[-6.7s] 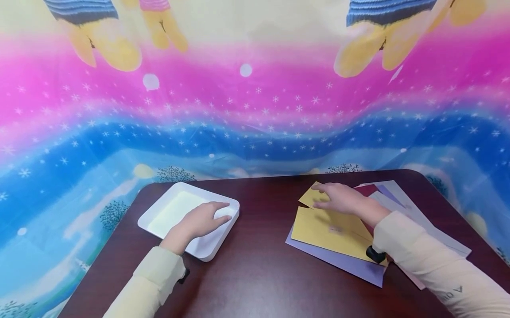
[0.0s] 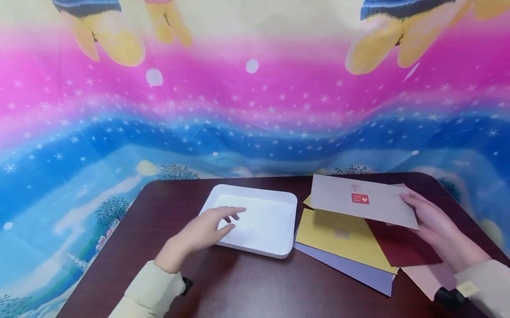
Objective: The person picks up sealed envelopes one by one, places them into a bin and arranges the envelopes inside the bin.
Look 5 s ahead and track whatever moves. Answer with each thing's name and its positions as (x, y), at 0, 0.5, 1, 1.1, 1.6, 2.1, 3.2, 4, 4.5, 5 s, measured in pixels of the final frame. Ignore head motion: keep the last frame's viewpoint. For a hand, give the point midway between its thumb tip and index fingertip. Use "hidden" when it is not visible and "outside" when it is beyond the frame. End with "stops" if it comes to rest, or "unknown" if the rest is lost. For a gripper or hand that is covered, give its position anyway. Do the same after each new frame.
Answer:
gray envelope with red sticker: hidden (344, 197) (317, 192) (310, 193) (285, 190) (260, 200) (249, 213) (245, 216) stops
left hand: (242, 220) (205, 203) (203, 207) stops

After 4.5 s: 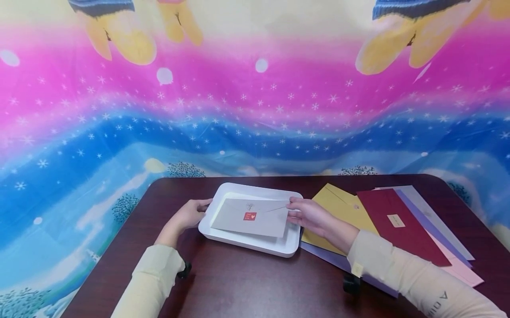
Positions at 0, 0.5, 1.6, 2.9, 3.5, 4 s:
right hand: (292, 204) (293, 202) (298, 191) (374, 204) (411, 225) (407, 229)

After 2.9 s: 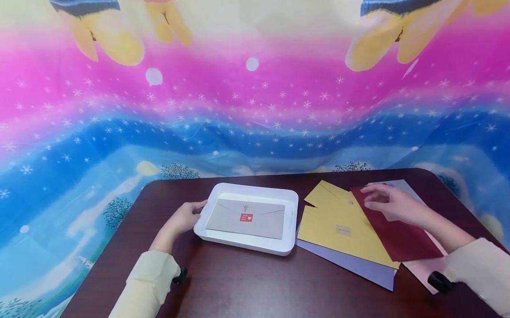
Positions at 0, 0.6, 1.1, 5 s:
dark red envelope: (394, 225) (394, 225) (391, 219) (368, 209)
right hand: (367, 200) (404, 219) (400, 223) (401, 199)

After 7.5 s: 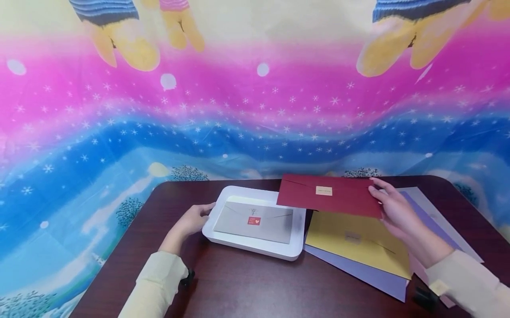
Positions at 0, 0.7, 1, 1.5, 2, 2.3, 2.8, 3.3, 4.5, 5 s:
dark red envelope: (328, 194) (298, 194) (286, 199) (269, 205) (259, 211) (256, 212) (253, 212) (252, 216) (253, 220) (253, 220)
right hand: (372, 181) (339, 180) (326, 182) (308, 188) (295, 194) (291, 195) (288, 198) (289, 203) (296, 192) (315, 187)

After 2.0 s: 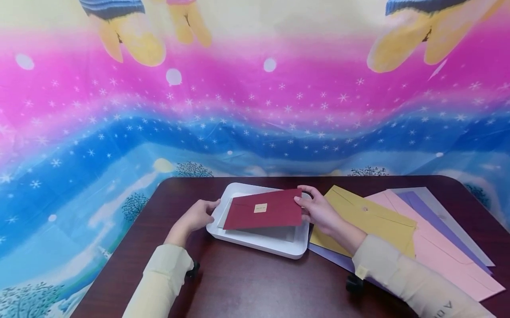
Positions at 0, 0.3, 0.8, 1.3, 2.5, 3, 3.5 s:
dark red envelope: (264, 209) (261, 210) (257, 210) (256, 213) (258, 218) stops
right hand: (301, 193) (296, 194) (293, 196) (295, 201) (302, 191) (321, 186) (349, 190)

